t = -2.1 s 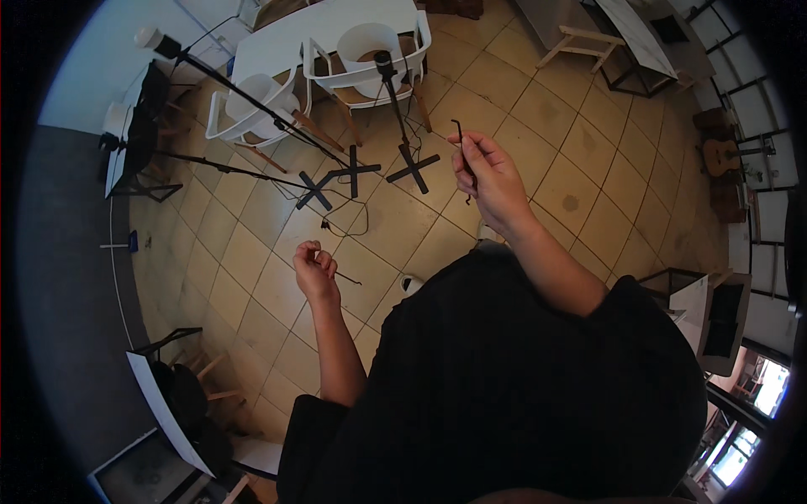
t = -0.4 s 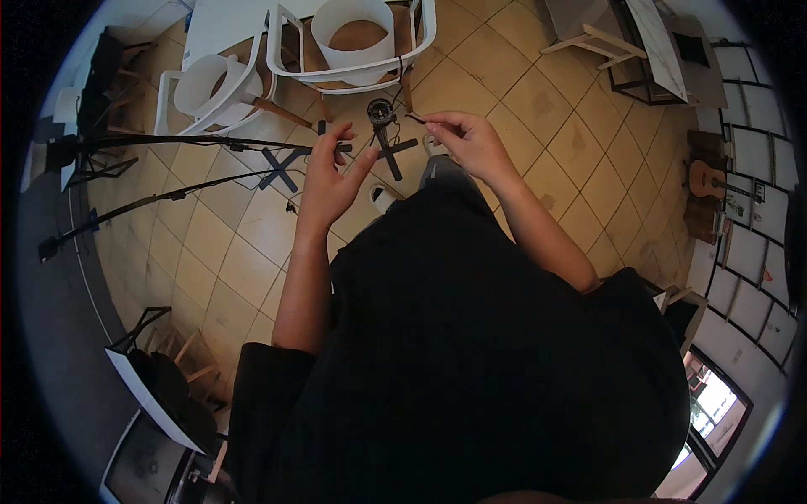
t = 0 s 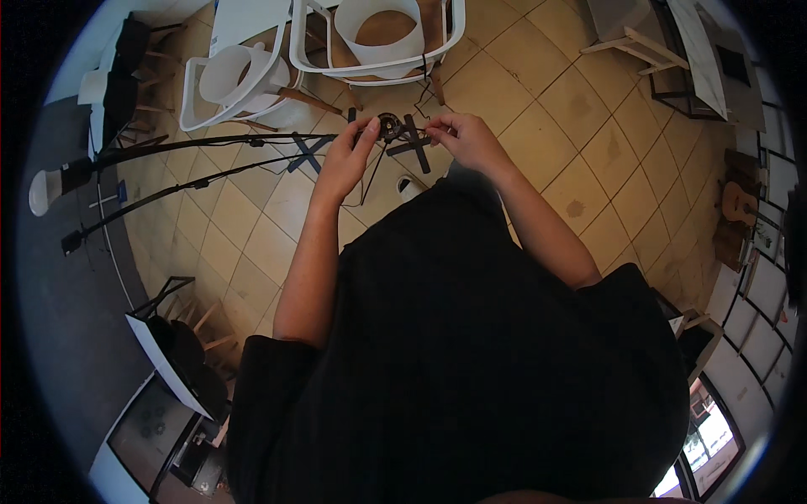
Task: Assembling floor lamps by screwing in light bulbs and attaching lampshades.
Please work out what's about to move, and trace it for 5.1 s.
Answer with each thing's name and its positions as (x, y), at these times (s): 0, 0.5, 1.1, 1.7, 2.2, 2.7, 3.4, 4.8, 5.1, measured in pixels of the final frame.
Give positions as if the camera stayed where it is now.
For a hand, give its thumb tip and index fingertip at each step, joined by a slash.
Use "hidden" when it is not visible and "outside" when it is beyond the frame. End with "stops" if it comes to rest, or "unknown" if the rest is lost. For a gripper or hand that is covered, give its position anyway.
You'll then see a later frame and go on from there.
left hand: (374, 123)/(374, 124) (379, 125)/(381, 124) (367, 123)/(379, 132) (359, 126)/(374, 131) (360, 127)/(375, 133) (367, 127)/(373, 143) (396, 136)/(401, 139) (407, 142)/(388, 121) (399, 135)/(383, 126)
right hand: (430, 132)/(428, 132) (427, 128)/(425, 126) (417, 131)/(417, 132) (414, 130)/(416, 129) (411, 134)/(414, 135) (405, 132)/(421, 137) (420, 138)/(448, 142) (417, 132)/(430, 132) (417, 129)/(420, 128)

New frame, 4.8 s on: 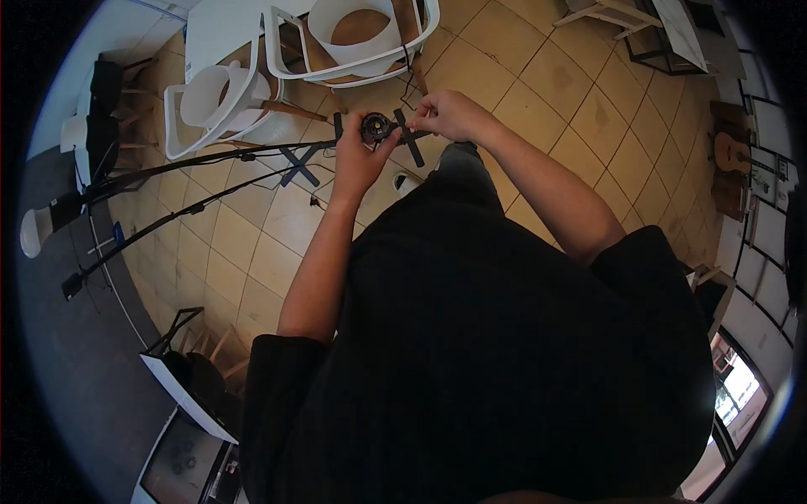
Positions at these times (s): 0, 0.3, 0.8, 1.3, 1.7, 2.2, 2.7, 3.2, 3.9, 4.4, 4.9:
thin black lampshade support rod: (403, 125) (405, 121) (414, 114) (412, 124) (416, 136) (415, 139) (414, 151) (414, 151) (414, 151) (414, 151) (420, 140)
thin black lampshade support rod: hidden hidden hidden hidden hidden hidden hidden (404, 90) (403, 84) (423, 54) (408, 74)
left hand: (402, 136)/(379, 117) (392, 131)/(374, 124) (382, 121)/(378, 115) (401, 118)/(389, 119) (404, 123)/(389, 121) (405, 138)/(379, 124) (349, 154)/(317, 132) (318, 163)/(290, 134) (418, 93)/(371, 47) (371, 171)/(366, 176) (370, 144)/(366, 135)
right hand: (410, 126)/(423, 124) (410, 122)/(412, 121) (414, 121)/(410, 115) (417, 129)/(416, 131) (423, 135)/(434, 148) (427, 146)/(431, 148) (419, 142)/(414, 141) (394, 112)/(377, 101) (427, 77)/(406, 73) (437, 51)/(421, 52) (423, 69)/(409, 72)

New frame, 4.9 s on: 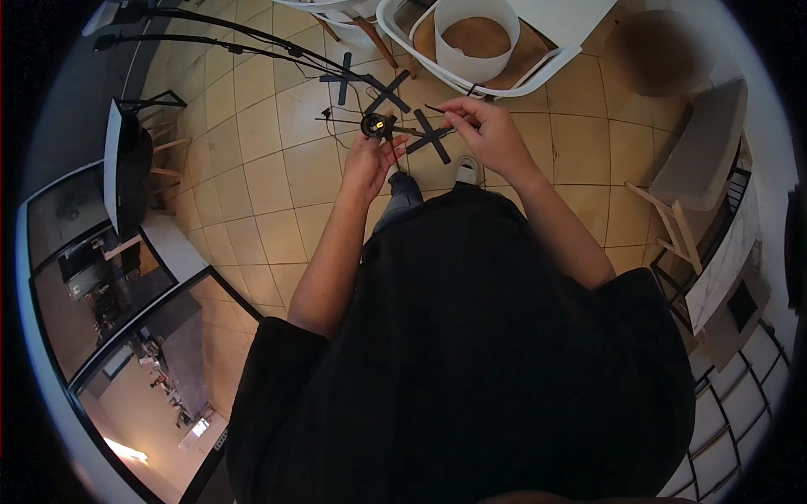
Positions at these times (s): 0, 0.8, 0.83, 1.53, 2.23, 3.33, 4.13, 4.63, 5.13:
black floor lamp with cross base: (398, 129) (400, 123) (399, 124) (384, 124) (381, 129) (385, 132) (382, 136) stops
thin black lampshade support rod: (339, 120) (347, 94) (347, 95) (338, 96) (332, 102) (337, 107) (333, 112) (332, 122) (320, 117)
thin black lampshade support rod: (395, 161) (385, 176) (385, 177) (366, 177) (359, 182) (363, 186) (359, 191) (361, 201) hidden
thin black lampshade support rod: (440, 111) (477, 111) (477, 111) (402, 122) (387, 121) (389, 127) (388, 131) (391, 140) (386, 135)
left hand: (378, 126)/(386, 116) (381, 123)/(390, 108) (381, 124)/(391, 110) (369, 133)/(377, 114) (365, 129)/(374, 120) (369, 131)/(377, 123) (369, 139)/(380, 128) (371, 148)/(383, 136) (381, 147)/(376, 136)
right hand: (452, 118)/(443, 110) (487, 122)/(478, 109) (486, 121)/(478, 109) (412, 121)/(412, 121) (399, 117)/(402, 118) (398, 118)/(405, 117) (397, 129)/(411, 130) (397, 138)/(417, 139) (392, 134)/(410, 130)

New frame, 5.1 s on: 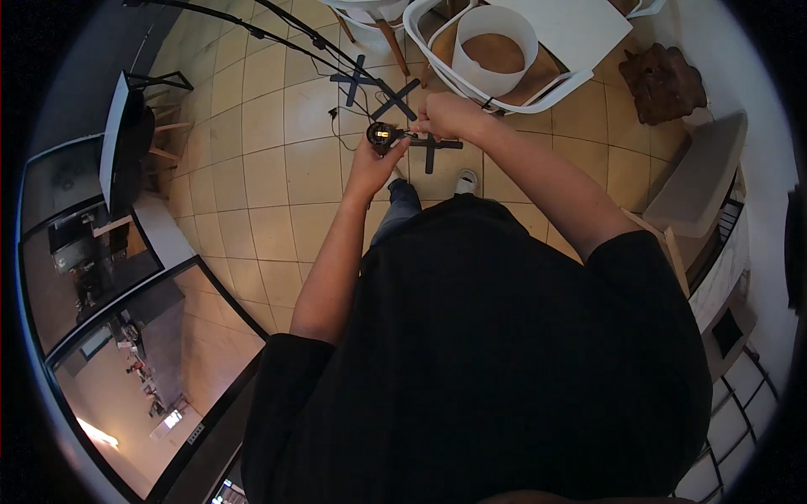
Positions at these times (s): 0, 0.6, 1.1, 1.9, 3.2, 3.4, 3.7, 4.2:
black floor lamp with cross base: (400, 135) (398, 133) (404, 141) (393, 118) (375, 89) (375, 89) (367, 91) (374, 90)
thin black lampshade support rod: (409, 131) (406, 127) (415, 135) (395, 92) (387, 82) (387, 85) (375, 92) (382, 109)
left hand: (403, 142)/(398, 131) (401, 131)/(394, 145) (406, 143)/(399, 151) (389, 104)/(385, 106) (377, 87)/(381, 90) (377, 91)/(377, 98) (364, 97)/(363, 107) (360, 108)/(354, 115)
right hand: (415, 130)/(432, 129) (404, 128)/(417, 137) (414, 137)/(427, 145) (399, 98)/(395, 99) (386, 82)/(390, 86) (384, 85)/(392, 90) (376, 93)/(387, 95) (449, 49)/(446, 54)

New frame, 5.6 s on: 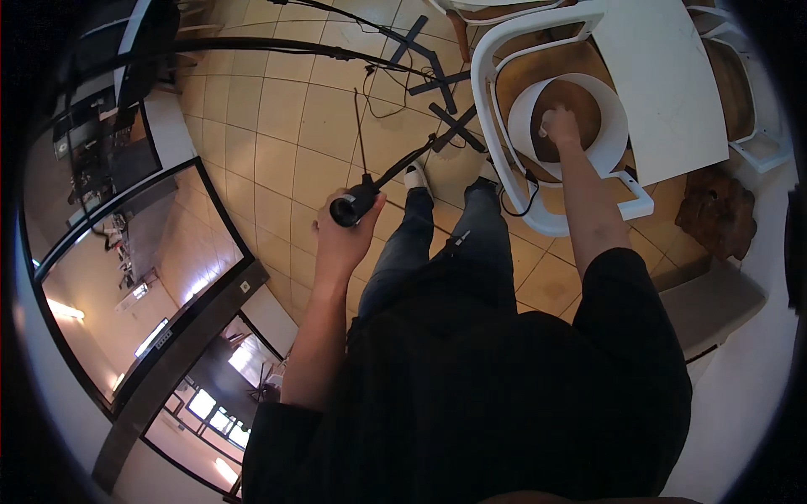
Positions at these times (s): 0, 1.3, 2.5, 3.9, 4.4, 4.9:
black floor lamp with cross base: (393, 171) (338, 204) (349, 199) stops
white light bulb: (547, 122) (190, 358) (216, 342) (219, 324) (224, 320) (210, 329)
left hand: (383, 200)/(364, 198) (392, 189)/(382, 158) (404, 186)/(397, 165) (408, 201)/(397, 173) stops
right hand: (548, 126)/(553, 112) (344, 236)/(300, 214) (341, 223)/(330, 190) (298, 236)/(329, 207) (313, 250)/(323, 216) (300, 258)/(314, 225)

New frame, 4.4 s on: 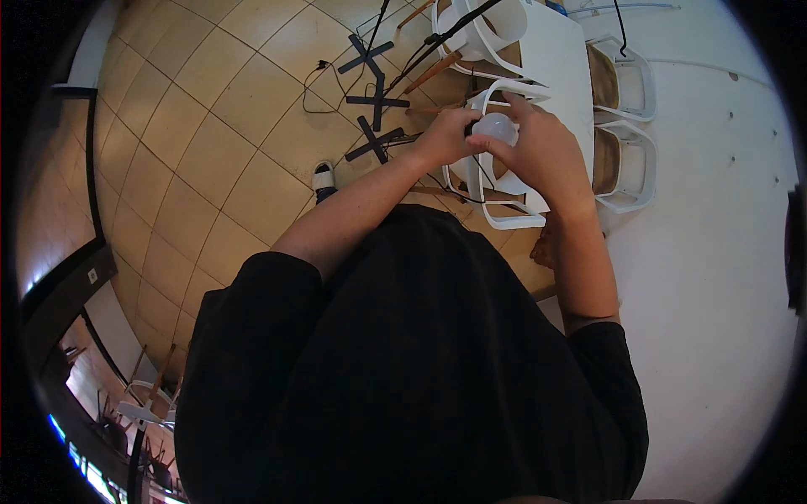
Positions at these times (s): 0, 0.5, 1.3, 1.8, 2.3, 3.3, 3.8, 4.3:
black floor lamp with cross base: (406, 140) (408, 135) (427, 120) (431, 116) (433, 109) (431, 111) (472, 136) (503, 156)
white light bulb: (496, 131) (496, 131) (503, 125) (502, 124) (495, 115) hidden hidden (497, 121)
left hand: (486, 149)/(485, 130) (485, 150)/(488, 128) (488, 145)/(492, 122) (487, 137)/(490, 121) (483, 131)/(486, 119) (491, 131)/(484, 119) (498, 134)/(499, 119) (468, 125)/(473, 105)

